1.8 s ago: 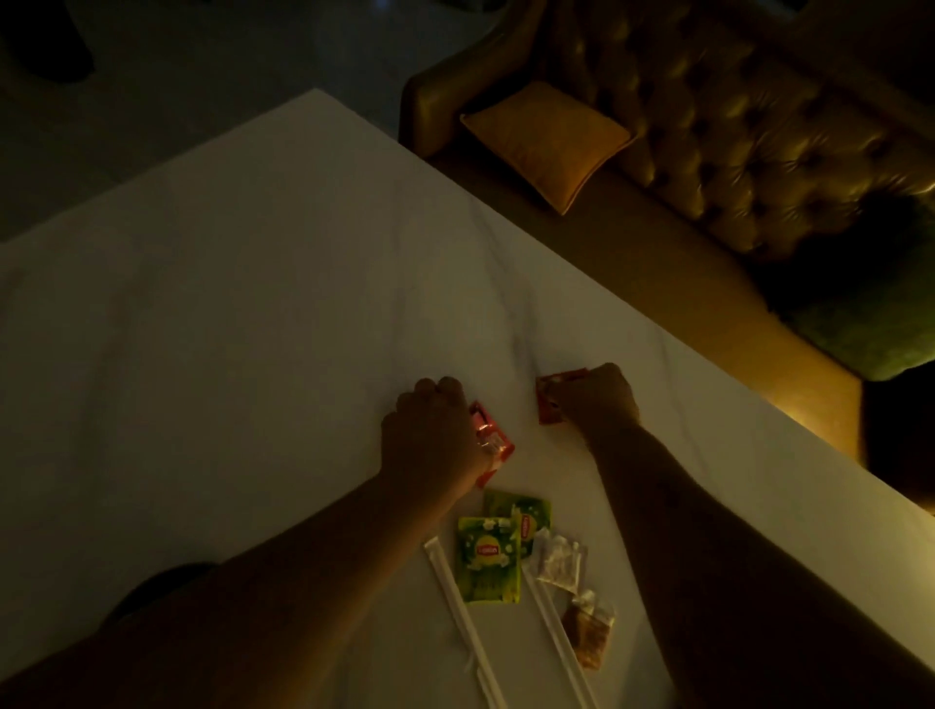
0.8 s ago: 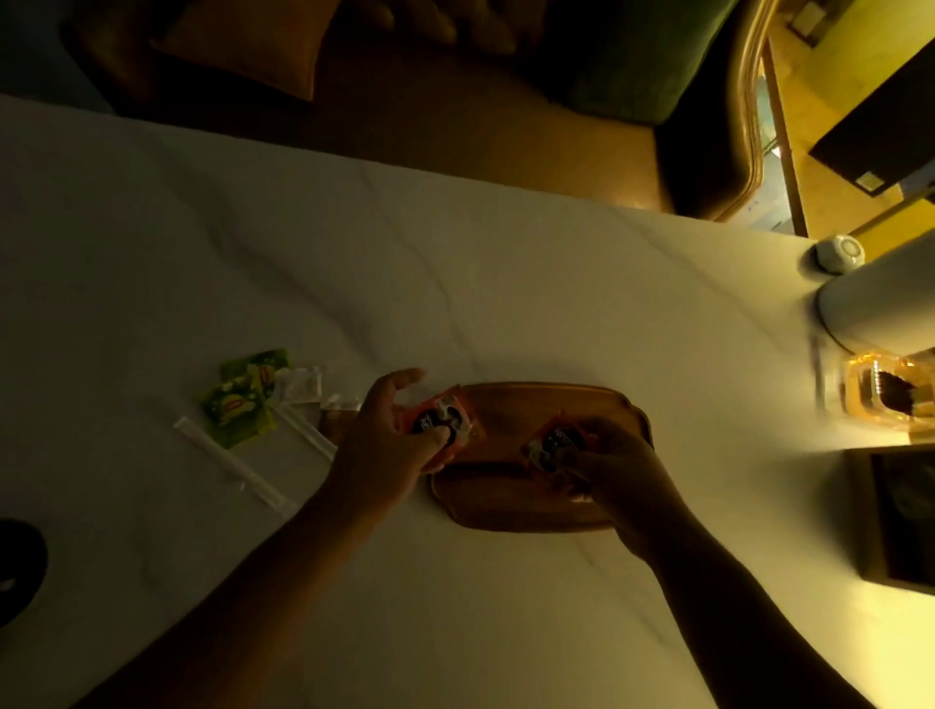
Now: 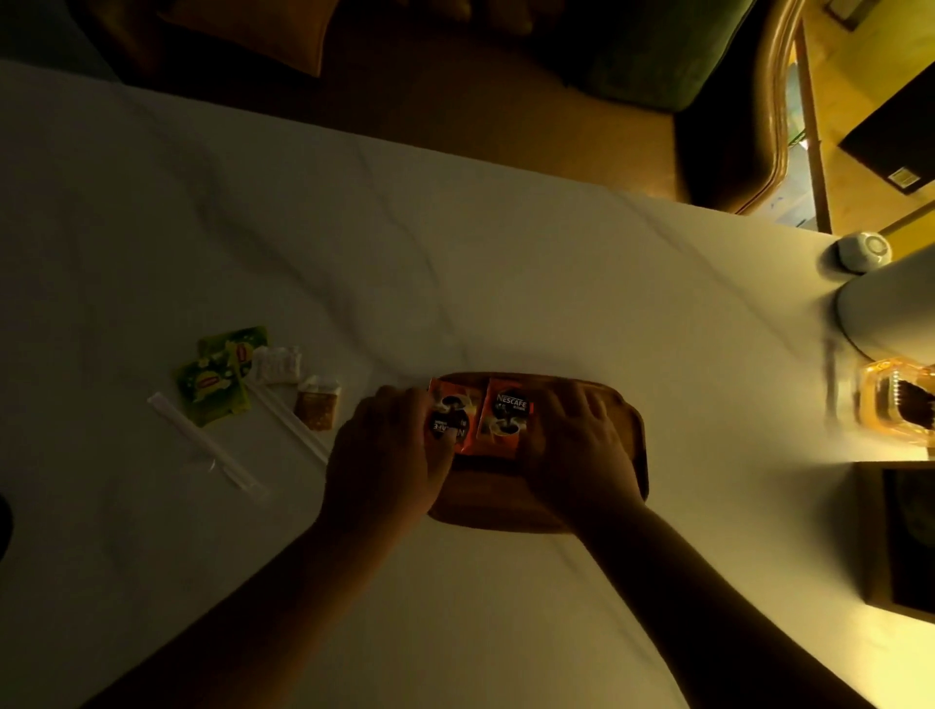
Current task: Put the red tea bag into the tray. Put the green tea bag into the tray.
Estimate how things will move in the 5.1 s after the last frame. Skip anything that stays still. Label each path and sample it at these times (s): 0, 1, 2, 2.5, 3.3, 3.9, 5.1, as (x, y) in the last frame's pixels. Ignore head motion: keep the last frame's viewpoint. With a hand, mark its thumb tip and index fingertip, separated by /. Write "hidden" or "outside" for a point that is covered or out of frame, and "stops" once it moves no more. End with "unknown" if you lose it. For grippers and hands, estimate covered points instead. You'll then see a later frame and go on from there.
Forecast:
red Nescafe sachet: (453, 415) (469, 404) (451, 399) stops
green Lipton tea bag: (212, 387) (212, 387) (212, 387) (202, 377) (186, 361) (141, 347) (462, 473)
green Lipton tea bag: (238, 351) (238, 351) (238, 351) (238, 351) (230, 353) (213, 307) (526, 486)
left hand: (456, 437)/(429, 409) (460, 478)/(457, 427) (460, 474)/(460, 413) (252, 395)/(230, 376) (167, 370)/(141, 347) (130, 359)/(102, 360) (459, 477)/(421, 481)
right hand: (513, 442)/(519, 392) (521, 477)/(515, 424) (495, 477)/(489, 417) (333, 387)/(338, 366) (237, 358)/(255, 327) (219, 328)/(231, 325) (520, 472)/(533, 427)

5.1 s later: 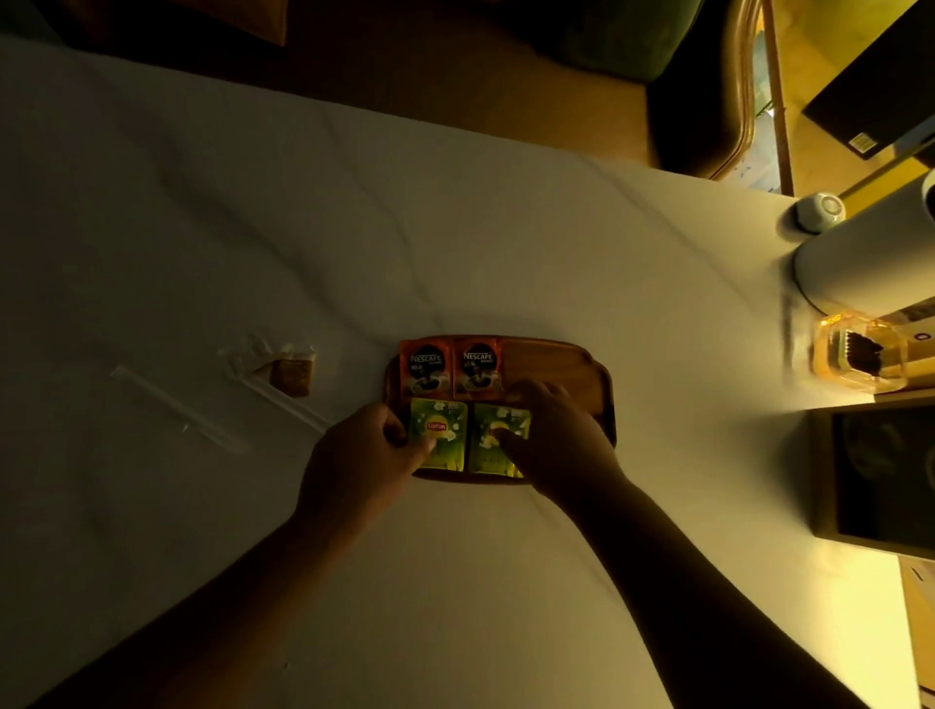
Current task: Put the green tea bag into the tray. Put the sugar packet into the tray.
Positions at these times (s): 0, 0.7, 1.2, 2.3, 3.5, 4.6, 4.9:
green Lipton tea bag: (438, 433) (423, 430) (417, 434) (412, 445) stops
green Lipton tea bag: (498, 439) (476, 440) stops
clear sugar packet: (250, 357) (250, 357) (250, 357) (250, 357) hidden (357, 380) (408, 409)
brown sugar packet: (292, 373) (292, 373) (292, 373) (292, 373) (292, 373) (465, 371) (526, 377)
left hand: (434, 434)/(398, 439) (433, 498)/(428, 450) (423, 505)/(420, 458) (416, 428)/(419, 380) (258, 364)/(249, 351) (354, 366)/(363, 373) (405, 395)/(412, 406)
right hand: (493, 428)/(505, 385) (485, 488)/(475, 439) (481, 490)/(472, 439) (471, 437)/(472, 378) (295, 376)/(316, 346) (448, 359)/(463, 341) (525, 379)/(529, 360)

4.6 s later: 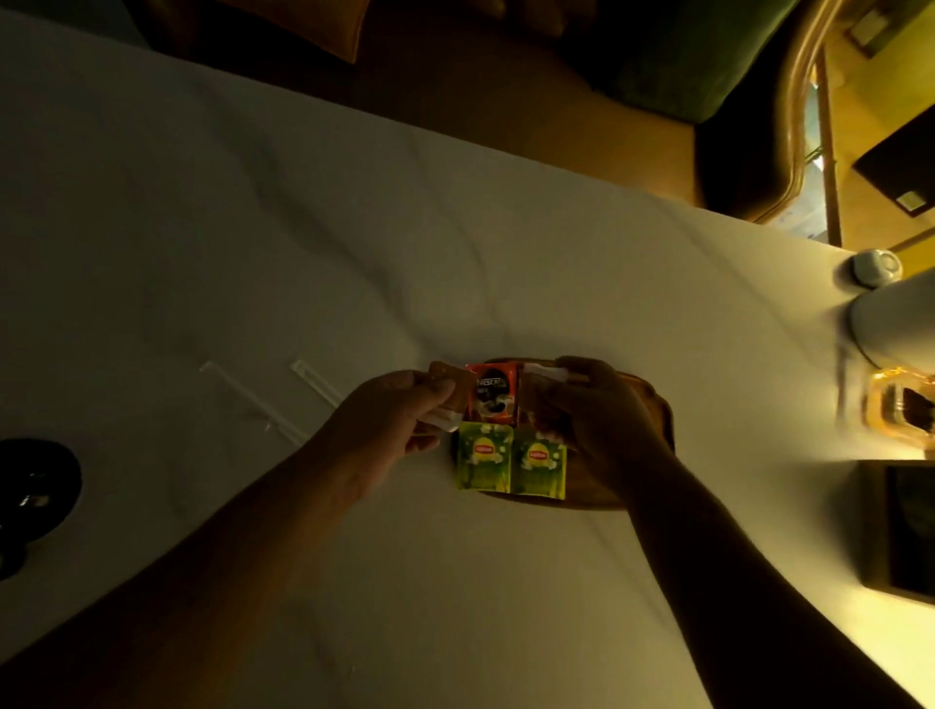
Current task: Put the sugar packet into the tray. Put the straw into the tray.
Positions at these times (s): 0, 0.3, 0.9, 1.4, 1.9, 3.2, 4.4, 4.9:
clear sugar packet: (447, 395) (491, 427) (530, 435) (607, 440) (602, 473) (588, 473) stops
brown sugar packet: (544, 395) (593, 404) (585, 403) stops
paper-wrapped straw: (256, 403) (256, 403) (256, 403) (256, 403) (256, 403) (256, 403) (305, 402) (560, 419)
paper-wrapped straw: (318, 384) (318, 384) (318, 384) (318, 384) (318, 384) (318, 384) (438, 387) (635, 410)
left hand: (445, 382)/(450, 388) (490, 414)/(492, 424) (528, 428)/(522, 424) (612, 465)/(590, 479) (548, 520)/(553, 474) (297, 425)/(271, 403) (308, 417)/(307, 421) (595, 421)/(577, 450)
right hand: (534, 383)/(546, 366) (596, 406)/(601, 389) (605, 401)/(610, 404) (610, 430)/(599, 434) (593, 446)/(604, 455) (367, 420)/(381, 402) (436, 426)/(449, 425) (625, 440)/(627, 449)

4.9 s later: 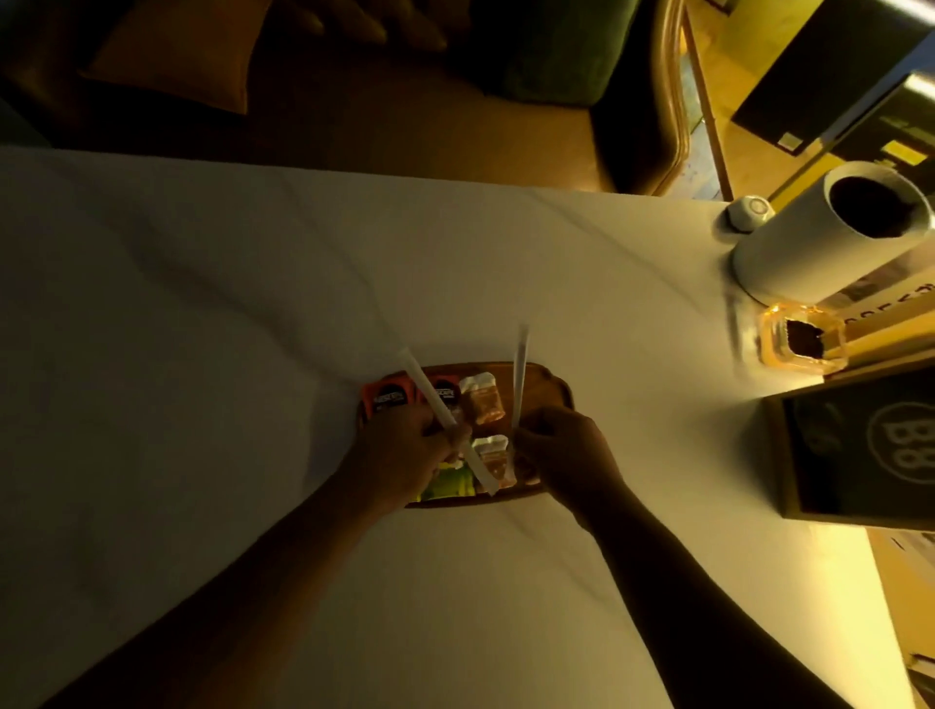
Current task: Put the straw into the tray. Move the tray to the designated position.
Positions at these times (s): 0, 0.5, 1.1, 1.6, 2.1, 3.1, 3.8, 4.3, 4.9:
paper-wrapped straw: (449, 421) (520, 419) (517, 422) (516, 421) (513, 408) (405, 460) stops
paper-wrapped straw: (519, 398) (543, 415) (533, 417) (529, 420) (524, 415) (416, 457) stops
wooden tray: (466, 434) (466, 434) (466, 434) (466, 434) (466, 434) (466, 434) (333, 457) (286, 484) (464, 540)
left hand: (469, 417)/(458, 449) (526, 416)/(511, 423) (518, 446)/(508, 426) (523, 452)/(514, 423) (535, 463)/(520, 414) (348, 439)/(360, 421) (197, 459)/(218, 438) (167, 462)/(179, 445) (363, 485)/(398, 466)
right hand: (513, 428)/(515, 436) (551, 435)/(549, 435) (558, 468)/(538, 422) (547, 468)/(520, 427) (548, 470)/(516, 423) (572, 421)/(568, 401) (461, 436)/(454, 421) (425, 483)/(425, 462) (592, 597)/(590, 570)

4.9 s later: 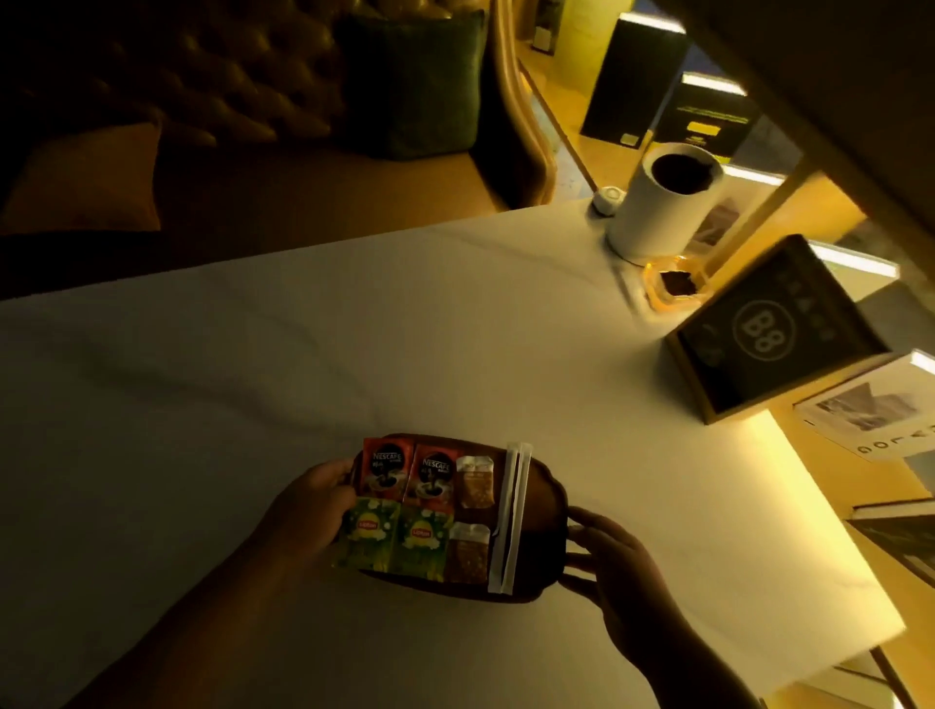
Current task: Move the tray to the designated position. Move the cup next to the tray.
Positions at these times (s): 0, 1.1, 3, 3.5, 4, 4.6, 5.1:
wooden tray: (453, 517) (656, 419) hidden hidden hidden (646, 419) (646, 419)
black cup with white interior: outside outside outside outside outside (308, 513) (618, 511)
left hand: (354, 499)/(380, 474) (640, 338)/(632, 325) unknown
right hand: (570, 529)/(564, 509) (717, 500)/(703, 492) unknown

